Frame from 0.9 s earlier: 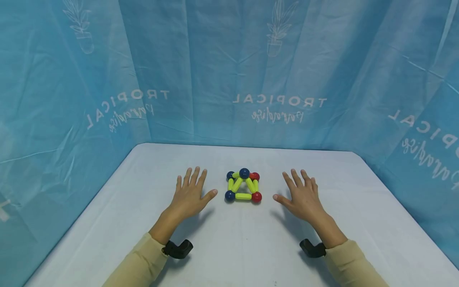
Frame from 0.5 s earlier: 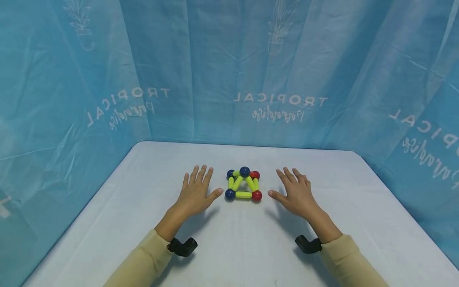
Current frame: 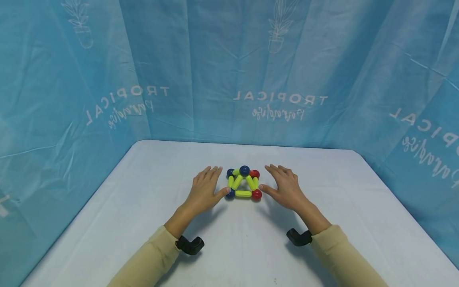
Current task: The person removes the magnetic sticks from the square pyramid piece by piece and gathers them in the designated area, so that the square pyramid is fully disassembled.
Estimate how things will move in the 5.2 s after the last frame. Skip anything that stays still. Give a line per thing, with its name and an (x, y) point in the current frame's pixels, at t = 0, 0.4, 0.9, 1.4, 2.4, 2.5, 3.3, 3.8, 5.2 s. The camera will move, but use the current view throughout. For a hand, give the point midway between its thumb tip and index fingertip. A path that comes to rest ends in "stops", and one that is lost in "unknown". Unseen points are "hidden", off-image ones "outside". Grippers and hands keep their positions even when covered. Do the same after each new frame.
magnetic stick-and-ball pyramid frame: (244, 185) (244, 185) (244, 185) (243, 185) (248, 196) (249, 198) (250, 202) (251, 202) (247, 204)
dark blue magnetic ball: (245, 171) (245, 171) (245, 171) (245, 170) (249, 180) (250, 183) (252, 187) stops
lime green magnetic stick: (237, 172) (237, 172) (237, 172) (237, 172) (241, 180) (242, 183) (243, 187) (245, 186) (239, 192)
left hand: (221, 178) (227, 180) (231, 179) (233, 179) (237, 190) (238, 193) (240, 198) (236, 196) (231, 198)
right hand: (257, 177) (250, 173) (243, 170) (239, 170) (243, 179) (244, 182) (244, 186) stops

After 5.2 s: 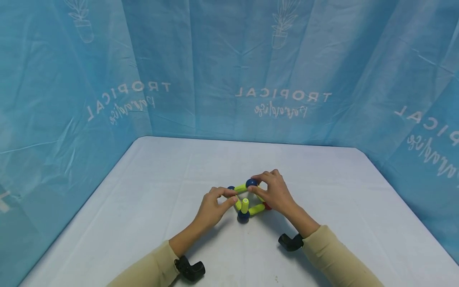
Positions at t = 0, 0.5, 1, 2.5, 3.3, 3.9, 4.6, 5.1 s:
magnetic stick-and-ball pyramid frame: (248, 202) (248, 202) (250, 203) (252, 200) (254, 202) (253, 202) (245, 205) (228, 204)
dark blue magnetic ball: (252, 184) (250, 185) (252, 186) (256, 173) (256, 173) (256, 173) (259, 173) (262, 179)
red magnetic stick: hidden hidden hidden (247, 181) (248, 182) (246, 181) (234, 182) (217, 179)
lime green magnetic stick: (240, 189) (240, 190) (241, 192) (237, 204) (239, 205) (239, 205) (231, 210) (211, 208)
left hand: (233, 195) (236, 189) (239, 192) (235, 203) (239, 181) (244, 182) (230, 183) (214, 181)
right hand: (245, 184) (244, 185) (244, 186) (251, 171) (250, 171) (247, 172) (251, 171) (254, 178)

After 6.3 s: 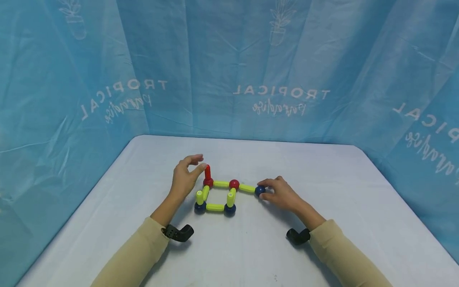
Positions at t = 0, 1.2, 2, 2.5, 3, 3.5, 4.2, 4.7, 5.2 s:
dark blue magnetic ball: (260, 191) (257, 188) (255, 192) (258, 193) (269, 188) (263, 164) (264, 159) (262, 164) (262, 164)
red magnetic stick: (208, 172) (206, 172) (202, 174) (205, 174) (199, 175) stops
lime green magnetic stick: (200, 198) (198, 197) (191, 201) stops
left hand: (202, 160) (240, 184) (237, 189) (240, 191) (235, 188) (234, 187) (235, 186) (231, 169) (203, 168)
right hand: (254, 190) (252, 188) (249, 191) (252, 193) (263, 186) (258, 163) (260, 157) (255, 158) (224, 179)

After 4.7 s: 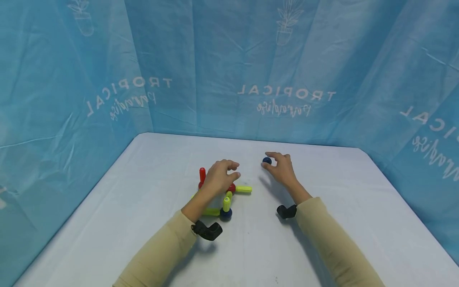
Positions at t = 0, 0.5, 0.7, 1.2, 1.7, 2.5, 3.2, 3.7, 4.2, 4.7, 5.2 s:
magnetic stick-and-ball pyramid frame: (214, 201) (214, 201) (214, 201) (216, 200) (239, 210) (257, 215) (262, 219) (265, 220) stops
red magnetic stick: (202, 175) (202, 175) (202, 175) (204, 175) (226, 183) (236, 188) (235, 199) (239, 199) (236, 200) (219, 175) (226, 162)
lime green magnetic stick: (193, 201) (193, 201) (193, 201) (196, 203) (222, 214) (241, 220) (247, 224) (249, 224) stops
left hand: (234, 169) (206, 167) (201, 170) (203, 175) (224, 184) (235, 190) (230, 199) (233, 198) (230, 197) (215, 175) (221, 161)
right hand: (258, 159) (226, 178) (220, 182) (217, 187) (237, 195) (254, 201) (258, 201) (244, 200) stops

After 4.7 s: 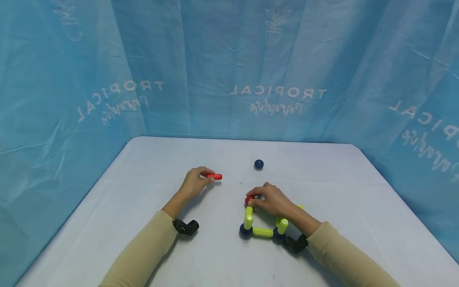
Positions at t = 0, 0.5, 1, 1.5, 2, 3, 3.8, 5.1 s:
magnetic stick-and-ball pyramid frame: (263, 218) (263, 219) (264, 219) (264, 219) (267, 218) (265, 221) (256, 227) (261, 223)
red magnetic stick: (214, 176) (221, 163) stops
lime green magnetic stick: (248, 222) (248, 222) (248, 222) (248, 222) (247, 216) (243, 207) (235, 205) (240, 196)
left hand: (210, 176) (215, 162) (218, 161) (218, 162) (218, 162) (218, 162) (216, 156) (238, 197)
right hand: (243, 199) (243, 199) (243, 199) (243, 202) (249, 202) (258, 201) (247, 211) (254, 207)

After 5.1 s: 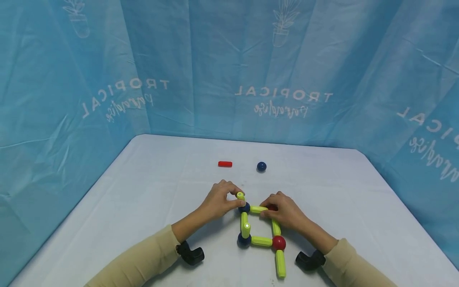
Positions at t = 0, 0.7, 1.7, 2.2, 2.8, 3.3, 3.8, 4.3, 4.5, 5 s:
lime green magnetic stick: (241, 198) (233, 205) (235, 206) (220, 192) (224, 168) stops
left hand: (239, 199) (228, 205) (231, 206) (217, 192) (219, 167) stops
right hand: (255, 210) (258, 211) (243, 207) (243, 208) (243, 208) (244, 208) (247, 206) (246, 218) (242, 216) (249, 208)

